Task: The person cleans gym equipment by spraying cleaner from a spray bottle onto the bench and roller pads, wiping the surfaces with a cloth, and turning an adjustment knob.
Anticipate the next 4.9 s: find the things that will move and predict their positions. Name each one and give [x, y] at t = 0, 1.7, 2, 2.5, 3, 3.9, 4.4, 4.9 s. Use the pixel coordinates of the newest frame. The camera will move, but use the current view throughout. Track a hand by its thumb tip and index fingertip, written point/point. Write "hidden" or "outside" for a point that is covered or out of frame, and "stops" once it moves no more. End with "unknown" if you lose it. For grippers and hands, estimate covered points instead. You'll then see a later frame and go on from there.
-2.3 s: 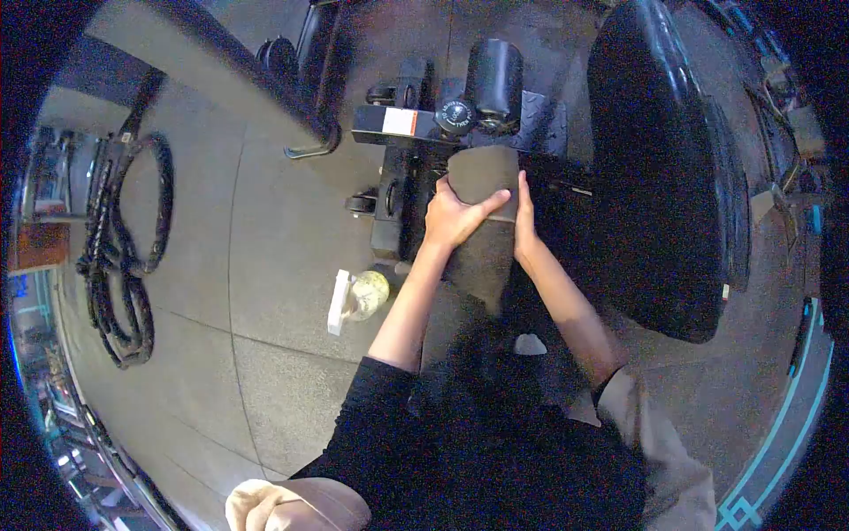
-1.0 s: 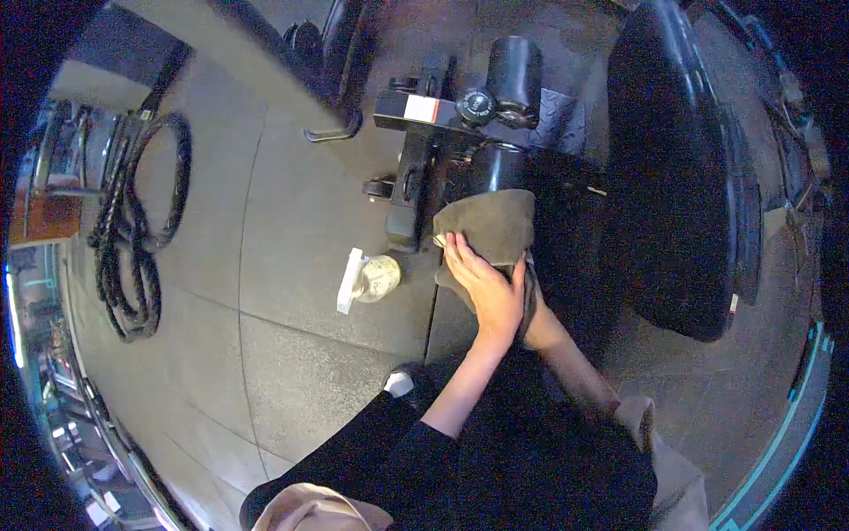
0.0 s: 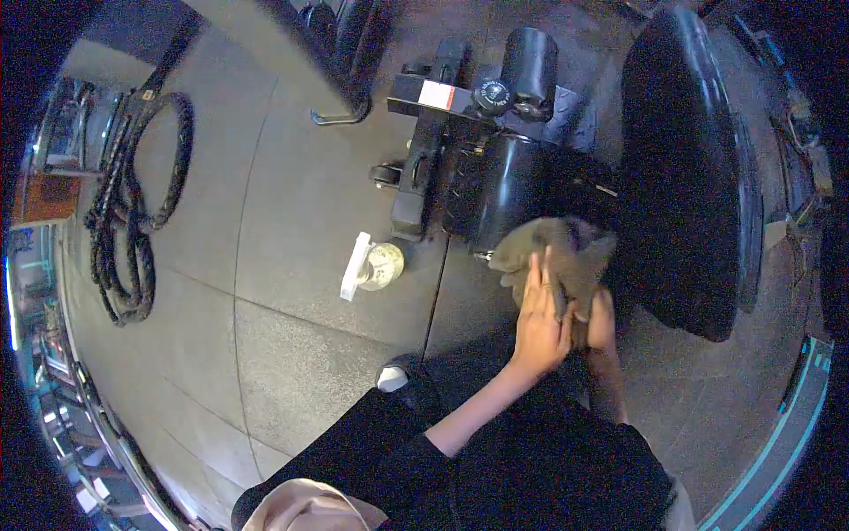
gray-brown cleaning cloth: [557, 263] [649, 158] [588, 199] [668, 75] outside [573, 2] [521, 72] [571, 119]
clear spray bottle with white trigger: [377, 265] [380, 241] [371, 98] [444, 55] [410, 39] [392, 11] [304, 204] [328, 216]
left hand: [566, 302]/[547, 261] [391, 245]/[403, 219] [414, 71]/[439, 63] [489, 39]/[483, 42] [473, 28]/[463, 24] [398, 12]/outside [301, 208]/[296, 189] [327, 230]/[322, 209]
right hand: [588, 284]/[576, 279] [695, 353]/[677, 318] [707, 185]/[683, 147] [745, 57]/[720, 30] unknown

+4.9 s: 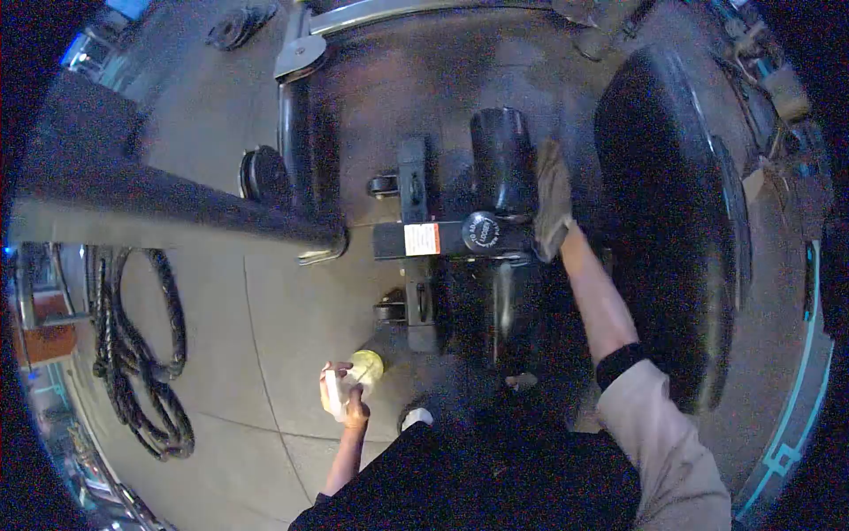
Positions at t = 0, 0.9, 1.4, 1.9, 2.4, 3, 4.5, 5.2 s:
gray-brown cleaning cloth: [552, 199] [512, 163] [522, 202] [560, 280] [526, 432] [437, 409] [455, 350] [414, 262]
clear spray bottle with white trigger: [354, 377] [355, 378] [355, 378] [362, 347] [370, 356] [374, 358] [363, 372] [350, 369]
left hand: [358, 389]/[346, 371] [356, 387]/[345, 370] [357, 385]/[348, 367] [372, 358]/[371, 337] [398, 344]/[395, 330] [401, 340]/[394, 327] [381, 369]/[374, 355] [353, 376]/[344, 359]
right hand: [527, 172]/[534, 150] [512, 107]/[496, 121] [518, 185]/[516, 177] [586, 273]/[579, 267] [524, 438]/[535, 426] [436, 409]/[443, 379] [455, 360]/[472, 321] [398, 273]/[402, 248]

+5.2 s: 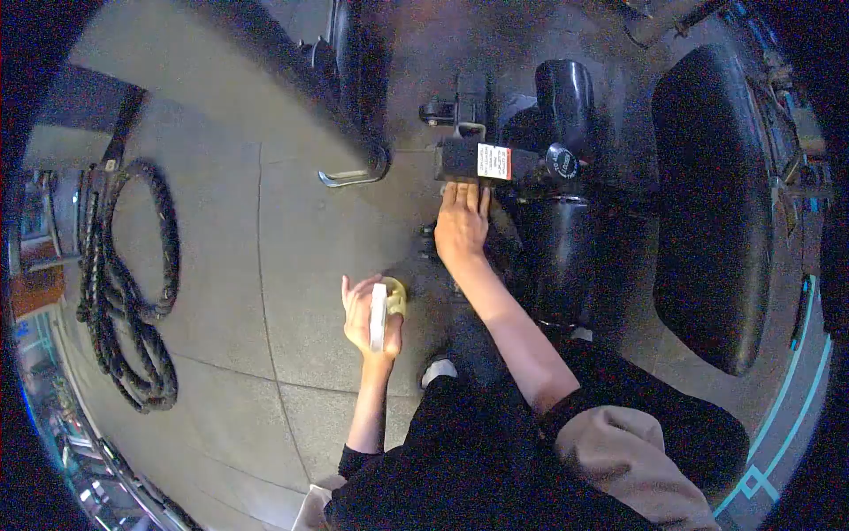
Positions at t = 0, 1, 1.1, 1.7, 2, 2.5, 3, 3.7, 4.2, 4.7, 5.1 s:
gray-brown cleaning cloth: [467, 192] [494, 244] [498, 240] [497, 248] [499, 251] [493, 289] [477, 298] stops
clear spray bottle with white trigger: [386, 304] [382, 304] [381, 305] [380, 305] [386, 304] [395, 292] stops
round black adjustment knob: [561, 162] [561, 162] [561, 162] [561, 162] [561, 162] [561, 162] [561, 162] [544, 159] [552, 162] [562, 159] [562, 160]
black roller pad assembly: [570, 182] [570, 182] [570, 182] [570, 182] [570, 182] [570, 182] [570, 182] [573, 177] [563, 177] [567, 180] [588, 190]
left hand: [395, 310]/[387, 289] [389, 308]/[378, 287] [387, 310]/[377, 289] [382, 314]/[376, 290] [386, 313]/[382, 291] [399, 295]/[390, 271] [405, 312]/[341, 276] [558, 180]/[542, 134] [558, 189]/[556, 148] [584, 175]/[557, 153] [577, 179]/[553, 152]
right hand: [449, 202]/[456, 176] [517, 225]/[506, 217] [515, 220]/[503, 213] [505, 209]/[536, 196] [511, 219]/[532, 194] [489, 319]/[489, 296] [534, 149]/[576, 141] [557, 199]/[538, 148] [588, 174]/[565, 179] [568, 179]/[561, 180] [596, 182]/[590, 192]

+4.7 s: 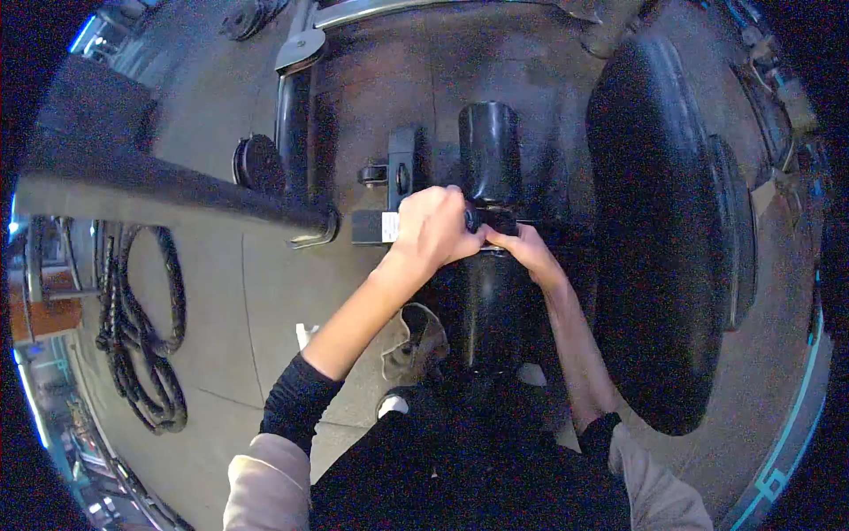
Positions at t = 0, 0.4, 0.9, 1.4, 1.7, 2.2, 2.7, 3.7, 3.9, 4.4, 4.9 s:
gray-brown cleaning cloth: [415, 341] [415, 341] [415, 341] [415, 341] [415, 341] [415, 341] [415, 341] [415, 341] [415, 341] [415, 341] [432, 372]
clear spray bottle with white trigger: [313, 339] [313, 339] [313, 339] [313, 339] [313, 339] [313, 339] [313, 339] [313, 339] [313, 339] [313, 339] [340, 338]
black roller pad assembly: [496, 226] [528, 230] [531, 227] [486, 227] [487, 230] [487, 227] [483, 225] [491, 229] stops
left hand: [481, 230]/[451, 212] [476, 233]/[447, 212] [477, 234]/[446, 216] [478, 234]/[448, 210] [479, 225]/[459, 193] [473, 239]/[477, 206] [451, 257]/[459, 185] [455, 248]/[463, 202] [459, 250]/[464, 202] [249, 379]/[233, 357] [347, 346]/[345, 319]
right hand: [486, 228]/[484, 228] [525, 224]/[526, 233] [529, 219]/[537, 219] [507, 211]/[493, 227] [512, 214]/[496, 239] [507, 217]/[492, 227] [486, 216]/[497, 217] [491, 224]/[492, 233] [492, 226]/[497, 238] [412, 352]/[405, 324] [443, 428]/[424, 406]

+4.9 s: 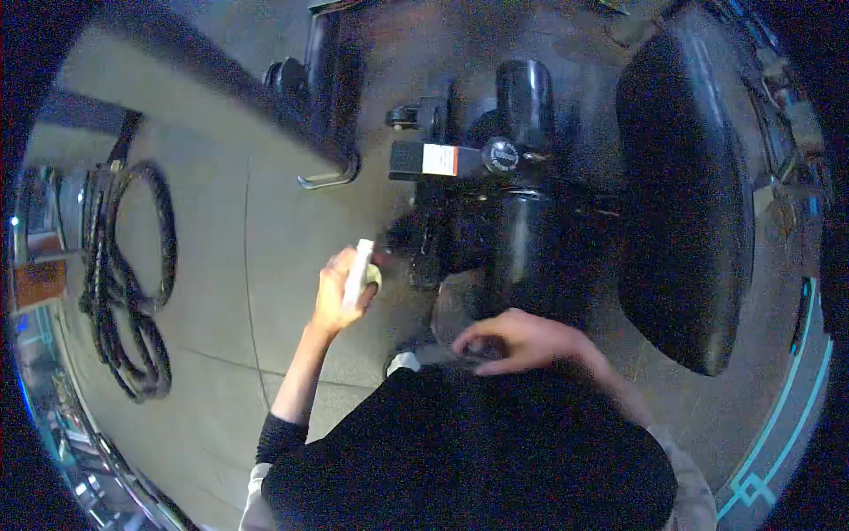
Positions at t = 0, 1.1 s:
gray-brown cleaning cloth: [464, 316] [587, 216]
clear spray bottle with white trigger: [362, 277] [440, 297]
left hand: [372, 286]/[372, 255] [463, 286]/[456, 262]
right hand: [482, 374]/[460, 350] [596, 201]/[623, 186]

